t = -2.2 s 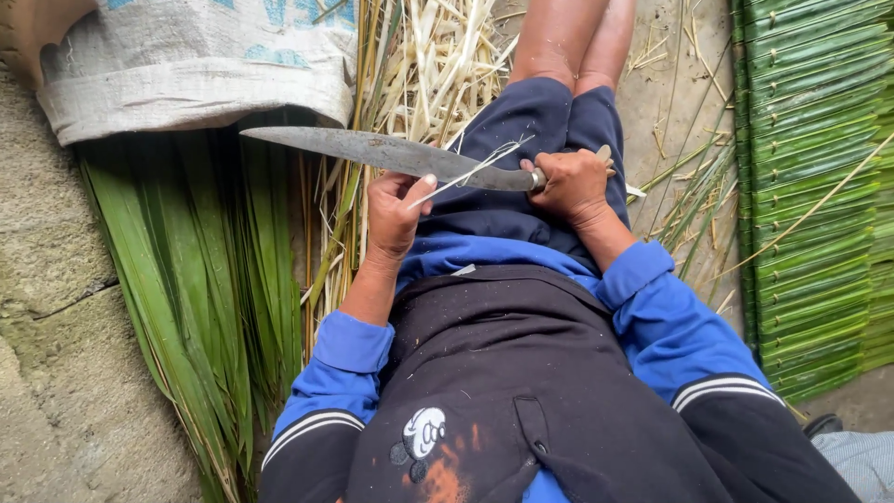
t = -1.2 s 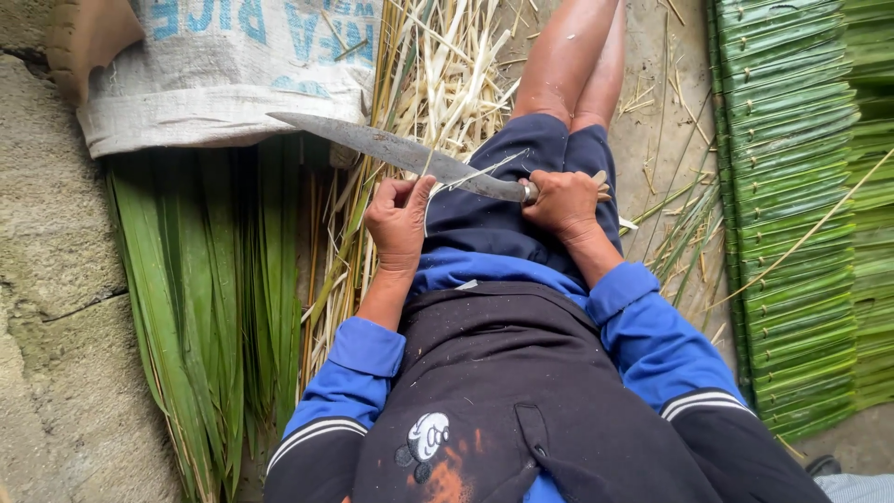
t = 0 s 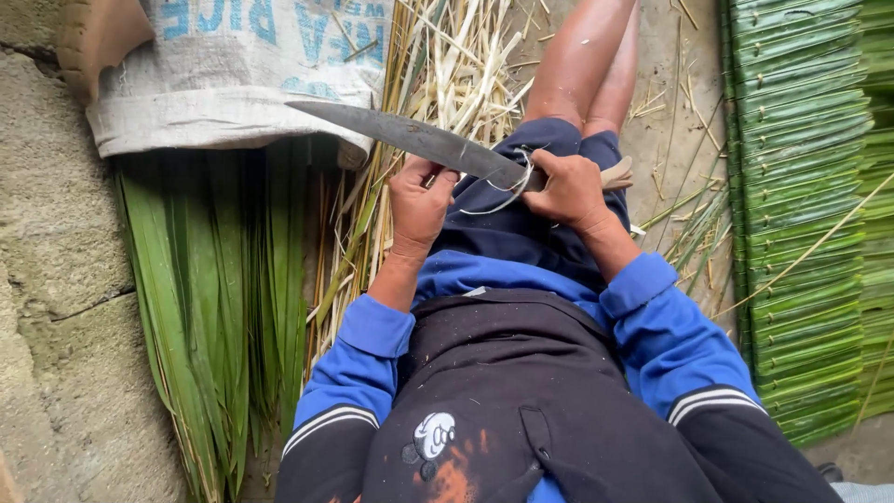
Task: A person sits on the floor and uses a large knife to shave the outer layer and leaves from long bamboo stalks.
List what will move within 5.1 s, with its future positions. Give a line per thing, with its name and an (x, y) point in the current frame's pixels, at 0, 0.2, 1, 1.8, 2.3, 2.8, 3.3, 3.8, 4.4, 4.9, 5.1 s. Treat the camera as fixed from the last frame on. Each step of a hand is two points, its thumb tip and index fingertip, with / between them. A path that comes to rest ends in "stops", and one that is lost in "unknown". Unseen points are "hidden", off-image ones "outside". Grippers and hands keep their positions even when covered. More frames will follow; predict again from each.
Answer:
large knife with wooden handle: (461, 154) (457, 155) (454, 143) (463, 145) (469, 161) (500, 75) (467, 152) (465, 149) (462, 132) (466, 142) (467, 155)
left hand: (457, 168)/(457, 167) (457, 168)/(457, 165) (460, 161)/(465, 161) (454, 157)/(460, 152) (443, 176)/(448, 201) (443, 173)/(441, 154) (459, 165)/(467, 170) (451, 164)/(458, 172) (437, 168)/(442, 164) (453, 161)/(453, 152) (450, 172)/(459, 172)
right hand: (526, 191)/(540, 172) (506, 196)/(546, 184) (507, 188)/(546, 181) (518, 187)/(554, 180) (517, 181)/(558, 165) (560, 138)/(597, 140) (518, 180)/(561, 172) (513, 169)/(550, 156) (505, 155)/(532, 138) (520, 177)/(560, 174) (514, 186)/(555, 179)

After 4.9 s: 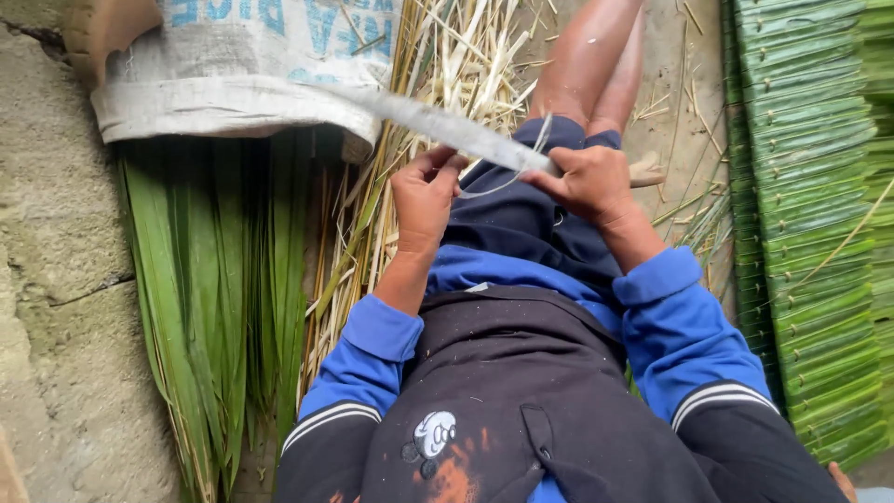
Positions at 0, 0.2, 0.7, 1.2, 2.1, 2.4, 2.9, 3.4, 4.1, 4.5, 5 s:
large knife with wooden handle: (475, 140) (476, 152) (481, 145) (480, 162) (490, 147) (498, 134) (497, 150) (494, 150) (487, 156) (496, 154) (488, 158)
thin bamboo strip: (451, 156) (455, 166) (451, 162) (455, 178) (463, 168) (466, 163) (457, 164) (463, 166) (458, 175) (462, 180) (467, 184)
left hand: (462, 158)/(462, 149) (459, 169)/(468, 169) (462, 160)/(473, 160) (465, 165)/(476, 167) (461, 169)/(469, 167) (462, 163)/(469, 165) (472, 156)/(477, 163) (470, 159)/(477, 162) (467, 170)/(468, 165) (472, 169)/(473, 157) (476, 161)/(483, 142)
right hand: (528, 176)/(568, 174) (522, 185)/(563, 179) (527, 190)/(567, 180) (530, 187)/(572, 171) (539, 174)/(584, 162) (546, 163)/(591, 153) (542, 183)/(590, 175) (541, 180)/(592, 169) (539, 188)/(581, 178) (543, 185)/(590, 171) (538, 191)/(585, 181)

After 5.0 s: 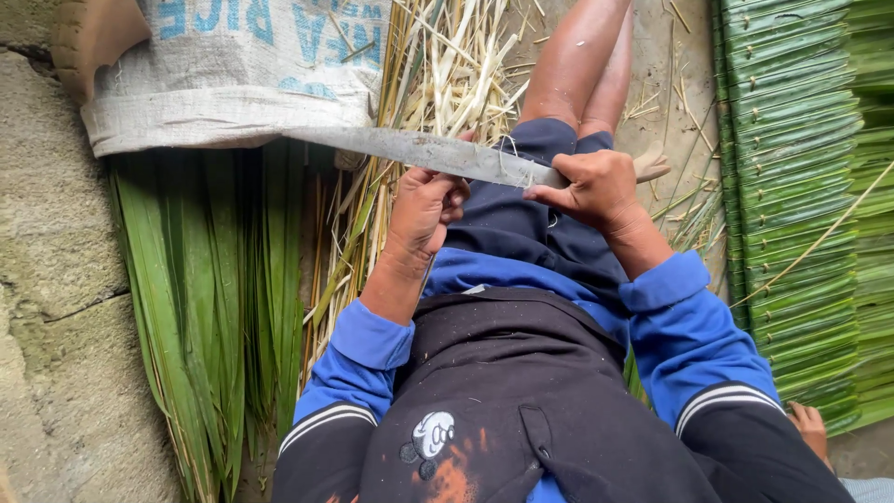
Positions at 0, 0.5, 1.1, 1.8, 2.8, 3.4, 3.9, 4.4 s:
large knife with wooden handle: (475, 162) (480, 139) (471, 159) (584, 71) (518, 67) (452, 171) (453, 185) (461, 191)
thin bamboo strip: (454, 189) (453, 181) (446, 196) (450, 213) (434, 216) (438, 226) (434, 244) hidden
left hand: (461, 165)/(468, 146) (454, 173)/(459, 149) (449, 175)/(453, 155) (457, 190)/(471, 166) (443, 161)/(458, 139) (460, 177)/(456, 159) (475, 185)/(468, 166) (470, 191)/(465, 173)
right hand: (525, 194)/(572, 182) (531, 171)/(575, 159) (521, 192)/(568, 182) (545, 149)/(550, 133) (542, 132)/(529, 140) (517, 206)/(557, 192) (520, 216)/(562, 189) (519, 207)/(563, 180)

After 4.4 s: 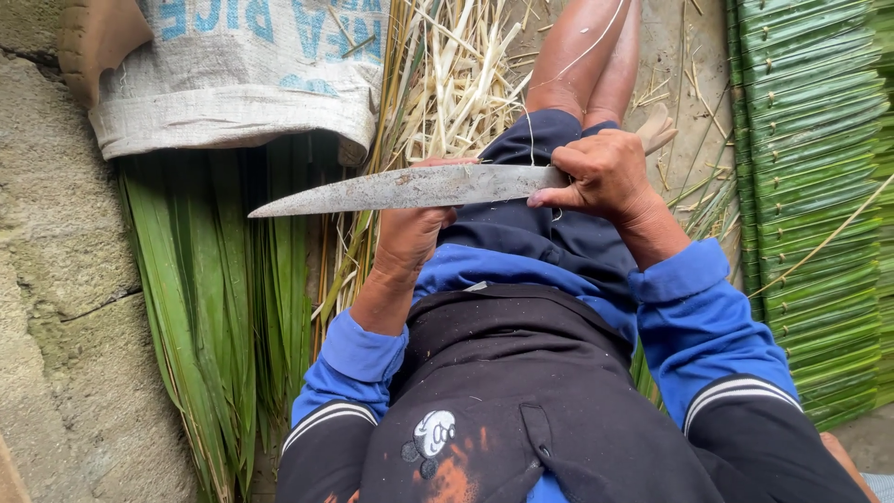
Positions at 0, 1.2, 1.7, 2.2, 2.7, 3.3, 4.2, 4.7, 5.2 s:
large knife with wooden handle: (464, 184) (463, 192) (474, 107) (461, 196) (462, 205) (469, 198) (474, 130) (479, 162) (471, 196)
thin bamboo strip: hidden hidden (458, 178) (469, 176) (469, 181) (477, 177) (436, 255) (430, 260) (426, 276)
left hand: (472, 186)/(466, 167) (460, 192)/(466, 172) (454, 178)/(459, 175) (464, 192)/(464, 172) (464, 194)/(468, 182) (470, 189)/(471, 175) (459, 177)/(477, 144) (456, 174)/(455, 156) (470, 191)/(467, 175)
right hand: (524, 200)/(569, 172) (531, 205)/(568, 171) (540, 165)/(583, 149) (527, 212)/(569, 178) (525, 215)/(564, 175) (535, 215)/(573, 183) (570, 158)/(566, 226) (552, 212)/(580, 203) (538, 222)/(576, 190)

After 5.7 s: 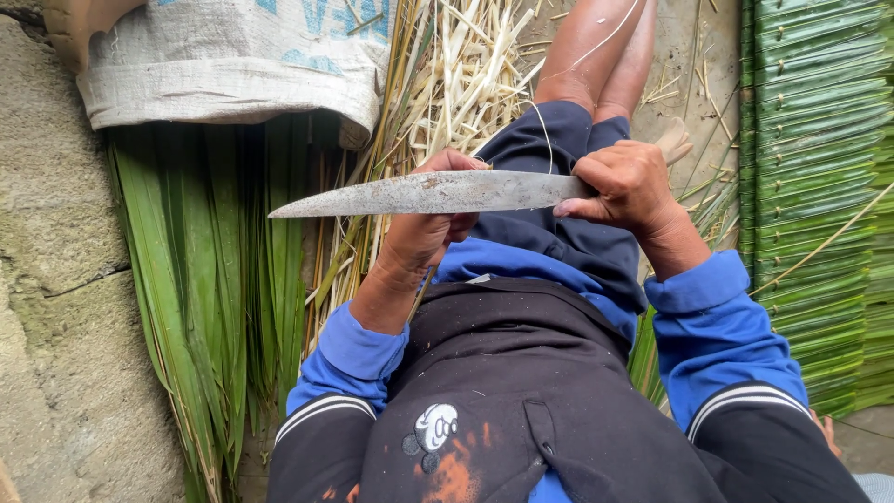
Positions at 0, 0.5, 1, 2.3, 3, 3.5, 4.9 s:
large knife with wooden handle: (482, 190) (495, 202) (599, 38) (499, 187) (517, 149) (531, 133) (569, 110)
thin bamboo strip: (430, 272) (430, 278) (487, 215) hidden (483, 170) (479, 169) (498, 159)
left hand: (481, 184)/(478, 170) (489, 193)/(489, 181) (481, 225)/(486, 219) (479, 179)/(481, 167) (497, 183)/(489, 161) (467, 144)/(472, 121) (495, 168)/(499, 158)
right hand: (553, 215)/(587, 181) (559, 215)/(595, 179) (650, 93)/(683, 111) (557, 221)/(595, 202) (574, 203)/(608, 194) (587, 204)/(614, 207) (621, 195)/(663, 200)

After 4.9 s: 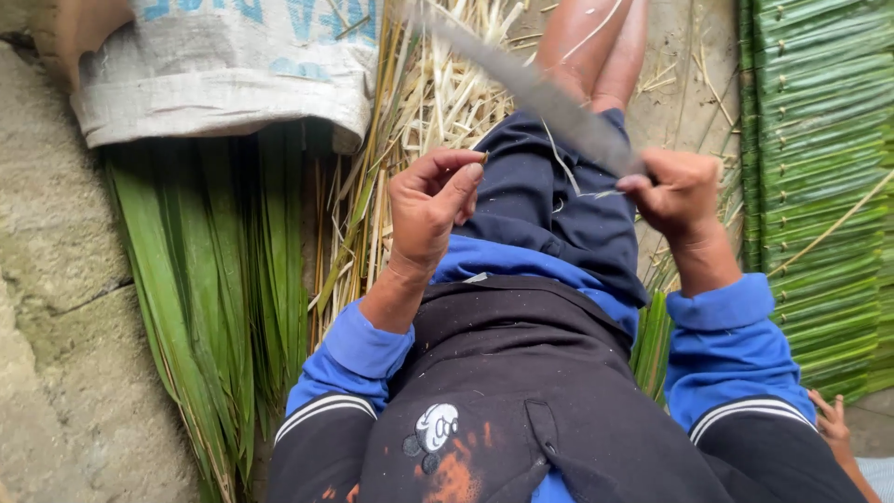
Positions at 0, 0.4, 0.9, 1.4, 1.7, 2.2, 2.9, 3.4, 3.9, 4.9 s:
large knife with wooden handle: (552, 105) (467, 182) (481, 186) (571, 59) (543, 70) (563, 69) (575, 65) (521, 86) (541, 77) (468, 177)
thin bamboo strip: (479, 159) (480, 166) (481, 173) (482, 181) (490, 180) (448, 256) (449, 148) (472, 167) (500, 170) (473, 214)
left hand: (477, 168)/(480, 158) (495, 187)/(493, 166) (488, 190)/(490, 169) (482, 179)/(479, 140) (493, 184)/(479, 140) (413, 155)/(423, 155) (448, 167)/(445, 141) (477, 175)/(480, 149) (494, 186)/(503, 169) (489, 191)/(484, 189)
right hand: (608, 187)/(652, 190) (539, 214)/(587, 188) (544, 208)/(588, 176) (593, 151)/(612, 168) (513, 180)/(513, 166) (510, 155)/(516, 155) (579, 111)/(565, 137) (558, 133)/(564, 157) (555, 135)/(562, 139) (490, 223)/(487, 158)

